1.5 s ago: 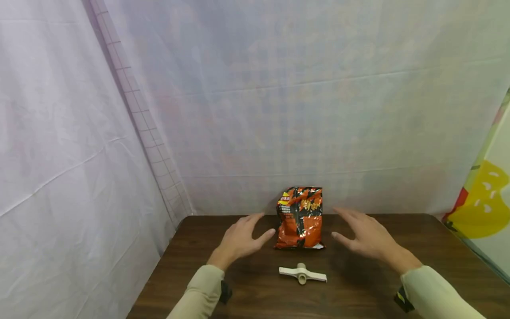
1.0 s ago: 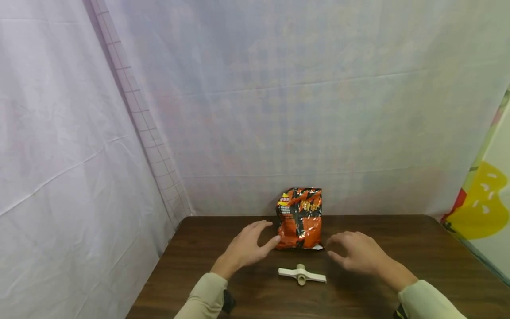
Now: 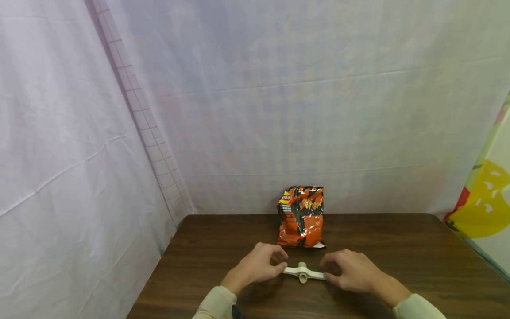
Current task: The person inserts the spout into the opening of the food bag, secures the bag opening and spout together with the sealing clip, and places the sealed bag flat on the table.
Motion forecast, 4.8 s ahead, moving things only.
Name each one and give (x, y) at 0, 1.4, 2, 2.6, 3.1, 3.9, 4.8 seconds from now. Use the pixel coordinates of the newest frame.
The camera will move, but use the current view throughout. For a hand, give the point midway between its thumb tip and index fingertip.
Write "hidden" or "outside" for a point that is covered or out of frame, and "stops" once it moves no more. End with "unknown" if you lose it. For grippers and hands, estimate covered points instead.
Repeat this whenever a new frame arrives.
white sealing clip: (303, 272) (301, 268) (300, 265) (299, 262) stops
small cream capped spout: (303, 273) (301, 269) (297, 265) (295, 258) (294, 256) stops
left hand: (293, 259) (300, 264) (304, 254) stops
right hand: (327, 268) (325, 268) (321, 263) (320, 259) stops

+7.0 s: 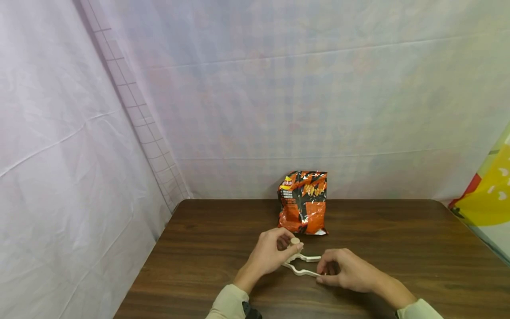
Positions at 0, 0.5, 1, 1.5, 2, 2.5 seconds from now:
small cream capped spout: (296, 244) (293, 239) (290, 237) (283, 230) (280, 221) hidden
left hand: (304, 241) (301, 236) (299, 232) (291, 226) (287, 217) unknown
right hand: (324, 274) (324, 257) (330, 231) (331, 213) (323, 193) unknown

